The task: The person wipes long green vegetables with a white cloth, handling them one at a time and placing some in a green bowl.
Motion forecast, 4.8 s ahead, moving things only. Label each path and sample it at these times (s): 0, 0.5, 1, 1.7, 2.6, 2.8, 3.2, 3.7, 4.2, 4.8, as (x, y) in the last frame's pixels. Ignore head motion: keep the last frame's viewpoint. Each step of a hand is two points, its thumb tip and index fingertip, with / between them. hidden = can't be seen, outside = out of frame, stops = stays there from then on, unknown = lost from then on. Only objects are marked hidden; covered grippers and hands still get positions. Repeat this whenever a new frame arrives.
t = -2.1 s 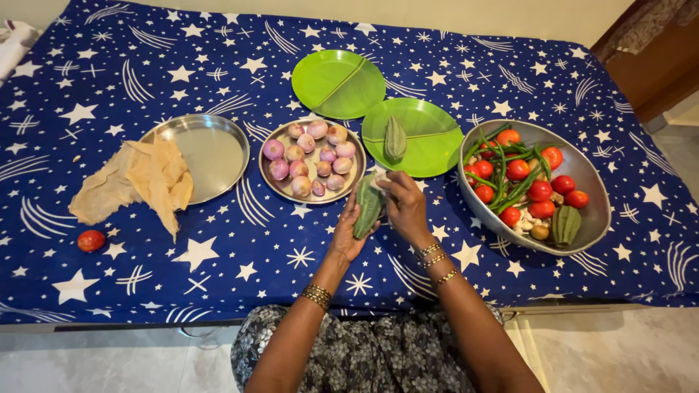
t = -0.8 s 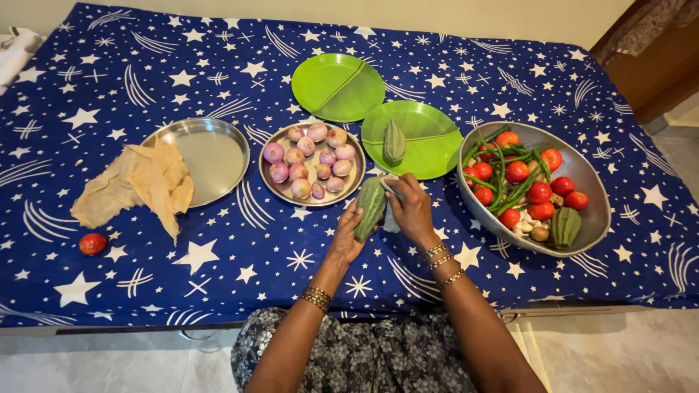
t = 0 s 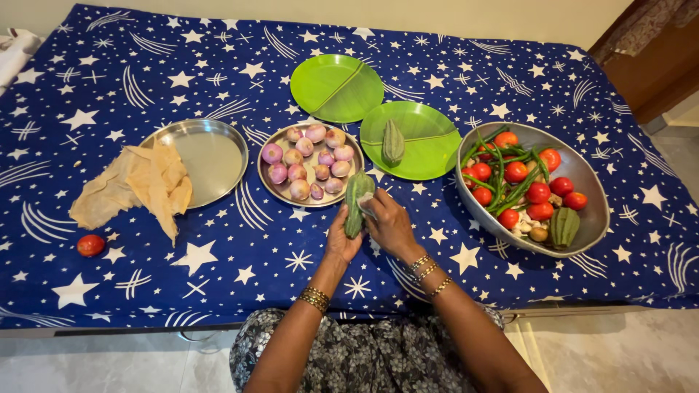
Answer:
ridged green gourd: (357, 203) (361, 202) (369, 211) (367, 203) (360, 215) (357, 205) (372, 214) (365, 218) (369, 213) (360, 217)
small white cloth: (367, 204) (363, 265) (391, 188) (350, 233) (358, 210) (347, 267) (408, 186) (371, 205) (405, 183) (356, 214)
left hand: (344, 206)/(352, 197) (347, 206)/(357, 191) (353, 209)/(361, 191) (350, 208)/(359, 190) (351, 209)/(359, 196) (345, 206)/(365, 196) (366, 214)/(363, 188) (356, 206)/(363, 194) stops
right hand: (365, 215)/(365, 204) (358, 268)/(351, 262) (394, 190)/(393, 178) (360, 250)/(347, 236) (370, 223)/(365, 207) (349, 265)/(343, 257) (405, 184)/(414, 167) (378, 210)/(375, 197) (403, 180)/(410, 170) (366, 225)/(361, 212)

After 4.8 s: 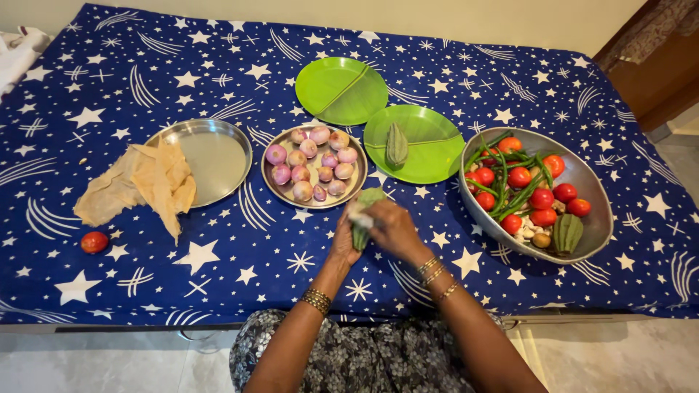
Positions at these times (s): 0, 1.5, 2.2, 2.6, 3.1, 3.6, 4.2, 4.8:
ridged green gourd: (364, 218) (354, 206) (366, 220) (361, 218) (362, 215) (373, 219) (362, 212) (364, 213)
small white cloth: (359, 215) (350, 234) (379, 197) (371, 211) (377, 266) (396, 198) (364, 217) (378, 226)
left hand: (354, 206)/(360, 190) (334, 204)/(361, 195) (357, 209)/(360, 190) (349, 207)/(354, 191) (349, 205)/(361, 197) (365, 212)/(371, 193) (348, 208)/(350, 190) (351, 213)/(353, 188)
right hand: (369, 226)/(365, 214) (353, 241)/(352, 231) (376, 202)/(382, 188) (375, 214)/(373, 200) (373, 267)/(365, 257) (399, 194)/(398, 187) (375, 226)/(366, 214) (380, 225)/(378, 218)

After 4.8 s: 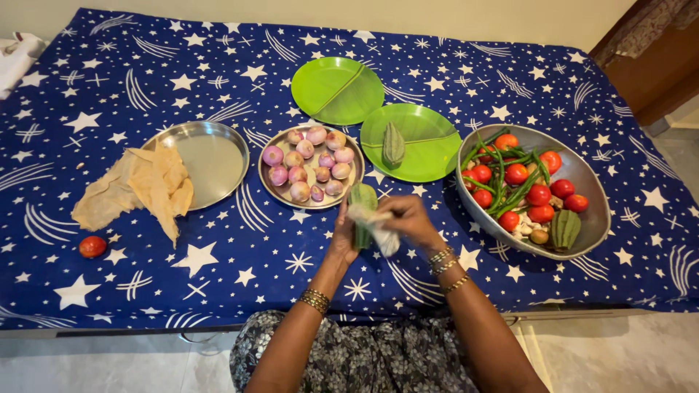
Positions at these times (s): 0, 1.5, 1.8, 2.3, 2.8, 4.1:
small white cloth: (377, 226) (355, 255) (373, 212) (369, 201) (355, 226) (358, 205)
left hand: (349, 214)/(351, 188) (332, 205)/(360, 203) (344, 209)/(353, 192) (353, 209)/(356, 190) (337, 204)/(357, 196) (347, 206)/(351, 190)
right hand: (379, 225)/(376, 218) (358, 256)/(346, 250) (376, 204)/(372, 192) (372, 204)/(369, 186) (364, 232)/(353, 218) (365, 215)/(363, 205)

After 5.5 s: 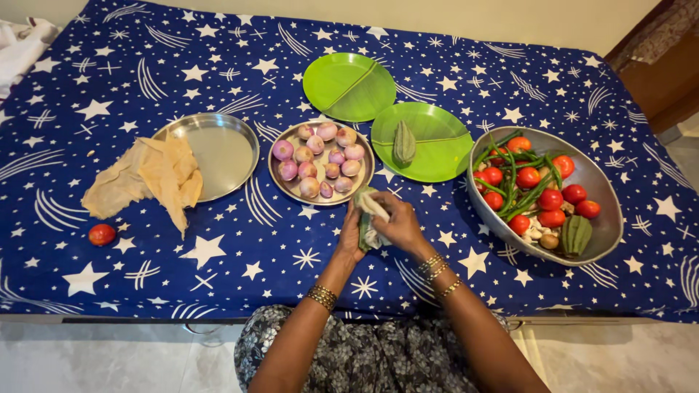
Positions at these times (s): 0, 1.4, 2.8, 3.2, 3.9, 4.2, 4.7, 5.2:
ridged green gourd: (365, 223) (363, 215) (365, 218) (358, 211) (362, 213) (360, 205) (372, 218) (371, 215)
small white cloth: (372, 214) (396, 218) (379, 200) (378, 256) (376, 203) (372, 216) (386, 197) (401, 196)
left hand: (359, 204)/(362, 187) (357, 210)/(370, 200) (359, 208)/(371, 200) (344, 202)/(373, 197) (351, 203)/(369, 197) (346, 200)/(371, 195) (359, 207)/(378, 204) (368, 210)/(378, 204)
right hand: (374, 218)/(371, 196) (404, 219)/(393, 206) (382, 218)/(374, 200) (386, 262)/(375, 260) (380, 225)/(371, 205) (376, 240)/(368, 218) (390, 212)/(380, 196) (411, 205)/(404, 184)

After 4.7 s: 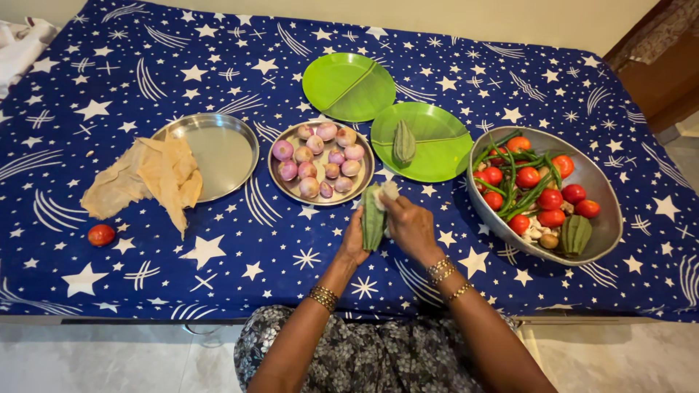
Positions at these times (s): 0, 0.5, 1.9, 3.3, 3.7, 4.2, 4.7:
small white cloth: (387, 196) (402, 196) (400, 191) (369, 229) (366, 223) (380, 212) (393, 206)
left hand: (359, 207)/(379, 204) (369, 209)/(378, 204) (378, 220)/(391, 210) (352, 201)/(377, 204) (379, 220)/(372, 200) (367, 208)/(374, 191) (370, 208)/(381, 194)
right hand: (391, 212)/(381, 195) (412, 204)/(405, 184) (405, 198)/(399, 188) (376, 239)/(376, 238) (378, 229)/(365, 226) (380, 206)/(383, 195) (391, 191)/(389, 191)

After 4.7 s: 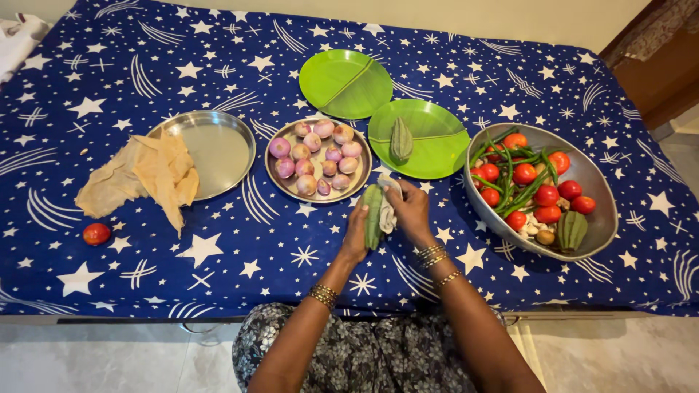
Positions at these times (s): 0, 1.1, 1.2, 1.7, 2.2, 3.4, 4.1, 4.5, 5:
ridged green gourd: (372, 216) (361, 222) (364, 204) (363, 221) (361, 220) (360, 212) (361, 206) (368, 218) (360, 211)
small white cloth: (388, 203) (371, 198) (360, 222) (376, 194) (370, 197) (367, 202) (362, 220) (387, 186) (376, 203)
left hand: (366, 205)/(376, 191) (352, 203)/(370, 201) (346, 204)/(367, 201) (353, 203)/(372, 204) (349, 202)/(370, 200) (346, 201)/(368, 198) (345, 200)/(366, 196) (358, 202)/(378, 205) (345, 198)/(367, 194)
right hand: (386, 188)/(384, 187) (372, 210)/(367, 198) (365, 237)/(357, 228) (379, 205)/(374, 195) (377, 212)/(370, 200) (370, 221)/(369, 211) (367, 233)/(365, 225) (382, 198)/(386, 191) (380, 214)/(379, 205)

